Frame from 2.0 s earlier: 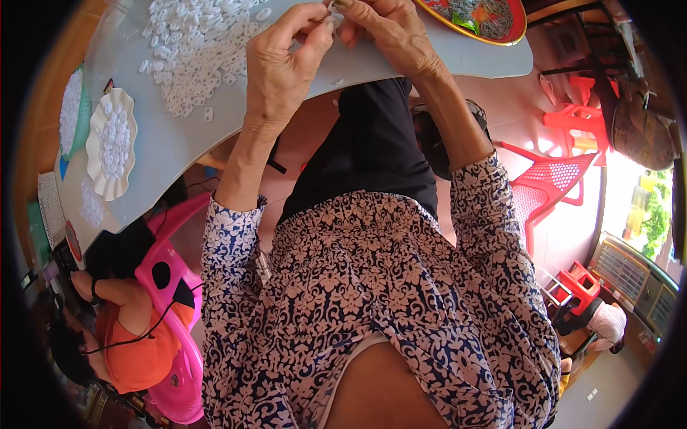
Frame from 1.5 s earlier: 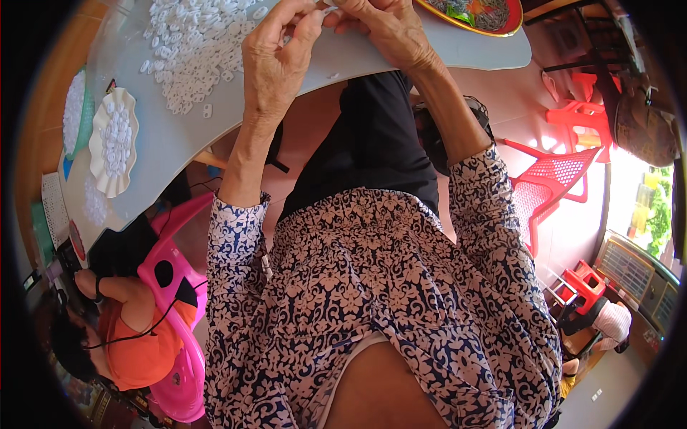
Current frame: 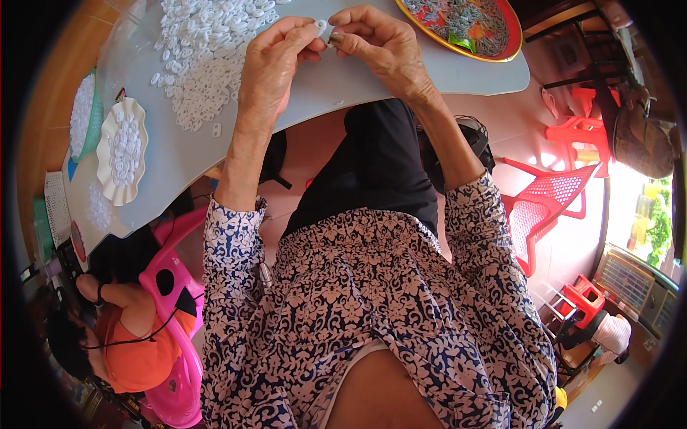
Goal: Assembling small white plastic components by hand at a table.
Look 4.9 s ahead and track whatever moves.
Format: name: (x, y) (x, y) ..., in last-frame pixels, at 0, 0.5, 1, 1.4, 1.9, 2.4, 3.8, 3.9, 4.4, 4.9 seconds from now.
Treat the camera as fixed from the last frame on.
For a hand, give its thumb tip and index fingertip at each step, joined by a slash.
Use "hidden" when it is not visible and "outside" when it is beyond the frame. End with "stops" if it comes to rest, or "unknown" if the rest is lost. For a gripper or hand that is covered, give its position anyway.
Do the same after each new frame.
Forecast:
small white plastic piece: (322, 28) (328, 28) (326, 37) (326, 40) (328, 41) (333, 42) hidden hidden hidden hidden
left hand: (309, 28)/(319, 27) (314, 22)/(321, 37) (310, 32)/(317, 47) (311, 33)/(320, 49) (313, 35)/(319, 50) (316, 36)/(323, 50) (319, 63)/(324, 75) (321, 70)/(324, 82) (305, 64)/(307, 68) (294, 63)/(299, 67)
right hand: (337, 38)/(331, 24) (340, 35)/(334, 18) (329, 49)/(323, 26) (321, 55)/(322, 32) (321, 53)/(329, 39) (325, 51)/(335, 40) outside outside outside (228, 19)/(229, 13)

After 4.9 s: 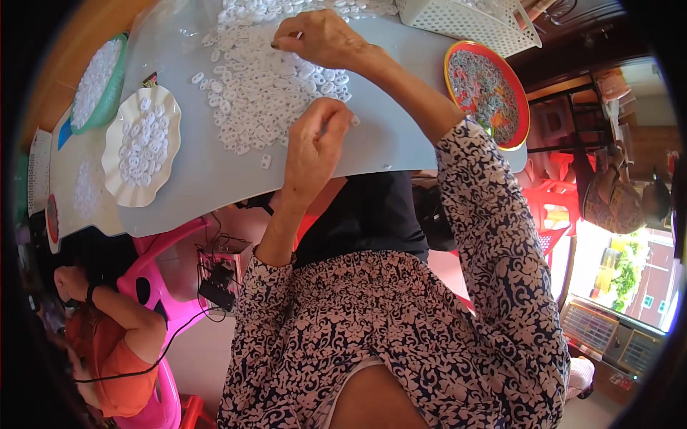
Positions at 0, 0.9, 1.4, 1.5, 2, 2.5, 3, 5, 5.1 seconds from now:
bunch of small metal pins: hidden hidden hidden hidden (472, 68) (366, 67) (381, 77) (379, 69) (379, 69)
left hand: (343, 113)/(345, 117) (319, 108)/(320, 110) (321, 106)/(322, 107) (321, 106)/(321, 108) (329, 114)/(331, 116) (336, 112)/(335, 114) (325, 104)/(330, 107) (327, 113)/(325, 113) (326, 112)/(325, 112)
right hand: (281, 42)/(281, 35) (421, 64)/(427, 49) (459, 82)/(464, 65) (462, 77)/(464, 67) (466, 57)/(471, 65) (369, 64)/(384, 66) (381, 63)/(388, 57) (348, 113)/(344, 101) (349, 113)/(343, 99)

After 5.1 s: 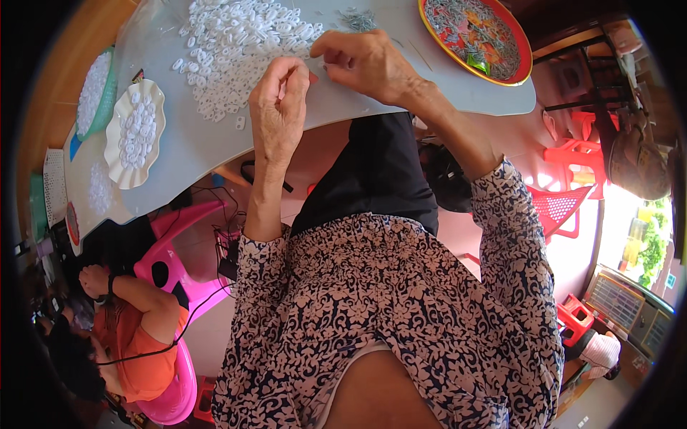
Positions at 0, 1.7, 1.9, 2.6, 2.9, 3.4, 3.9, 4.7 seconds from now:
flat white plastic piece with holes: hidden (325, 71) (328, 73) (333, 71) (344, 68) stops
left hand: (304, 68)/(305, 69) (314, 70)/(326, 76) (320, 73)/(331, 81) (324, 71)/(334, 75) (336, 65)/(341, 71) (335, 67)/(342, 72) stops
right hand: (332, 67)/(323, 54) (343, 39)/(341, 38) (344, 36)/(343, 35) (353, 59)/(348, 55) (358, 56)/(350, 49) (356, 63)/(349, 47) (356, 63)/(351, 49) (354, 65)/(348, 64)

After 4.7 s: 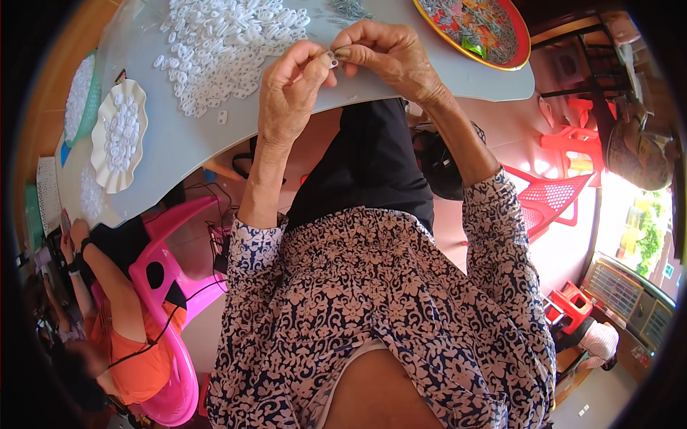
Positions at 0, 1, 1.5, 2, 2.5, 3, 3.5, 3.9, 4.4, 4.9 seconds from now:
left hand: (325, 58)/(328, 62) (339, 55)/(336, 61) (273, 29)/(272, 21) (271, 9)/(273, 1) (332, 44)/(339, 42) (323, 30)/(327, 18) (326, 21)/(331, 15) (334, 18)/(335, 14) (344, 25)/(343, 33) (335, 22)/(337, 31)
right hand: (340, 52)/(334, 51) (340, 48)/(344, 55) (338, 47)/(339, 49) (334, 50)/(335, 53) (359, 25)/(343, 25) (353, 35)/(342, 32) (347, 41)/(346, 15) (348, 41)/(347, 15) (350, 36)/(347, 20) (345, 40)/(344, 20)

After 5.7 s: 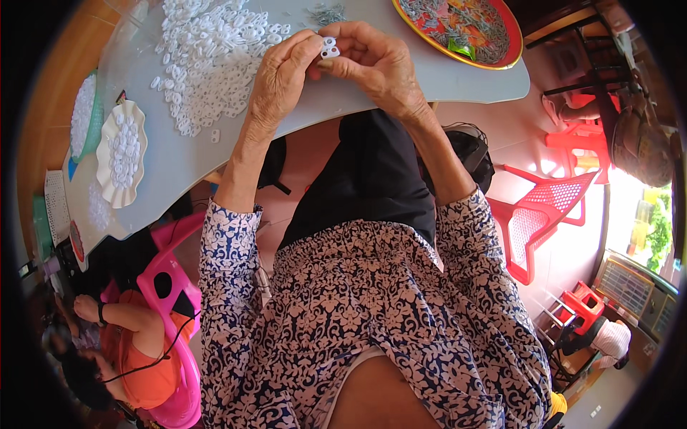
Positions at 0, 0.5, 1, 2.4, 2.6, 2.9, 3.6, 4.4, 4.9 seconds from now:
left hand: (317, 37)/(324, 51) (322, 44)/(325, 63) (325, 43)/(328, 62) (330, 56)/(331, 75) (317, 55)/(327, 77) (316, 63)/(326, 83) (334, 67)/(334, 86) (303, 48)/(305, 50) (285, 29)/(284, 22)
right hand: (325, 62)/(322, 36) (327, 66)/(332, 49) (328, 64)/(338, 51) (351, 40)/(346, 37) outside outside (297, 7)/(298, 5) (304, 14)/(305, 8) (333, 59)/(329, 49)

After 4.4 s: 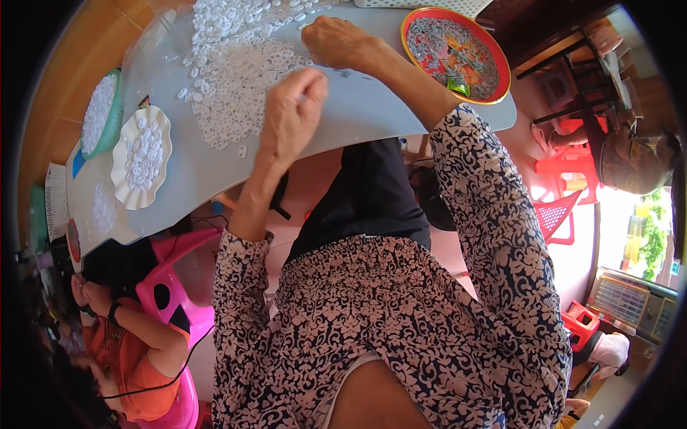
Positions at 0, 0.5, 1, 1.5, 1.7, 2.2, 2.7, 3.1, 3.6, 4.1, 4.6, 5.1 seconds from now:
small white plastic piece: hidden hidden (305, 56) (341, 87) (344, 84) (346, 90) (347, 92) (349, 96) (346, 90) hidden hidden hidden
left hand: (320, 82)/(322, 85) (300, 63)/(300, 56) (312, 61)/(312, 57) (341, 89)/(346, 92) (342, 85)/(347, 86) (344, 90)/(347, 96) (344, 93)/(342, 103) (347, 99)/(349, 109) (347, 94)/(349, 100) (305, 71)/(317, 62) (302, 72)/(310, 63) (311, 73)/(313, 68)
right hand: (318, 50)/(318, 45) (344, 94)/(341, 85) (352, 85)/(349, 81) (355, 83)/(351, 70) (360, 80)/(358, 67) (358, 83)/(356, 66) (356, 85)/(353, 77) (351, 90)/(350, 93) (355, 88)/(350, 91) (356, 84)/(352, 85) stops

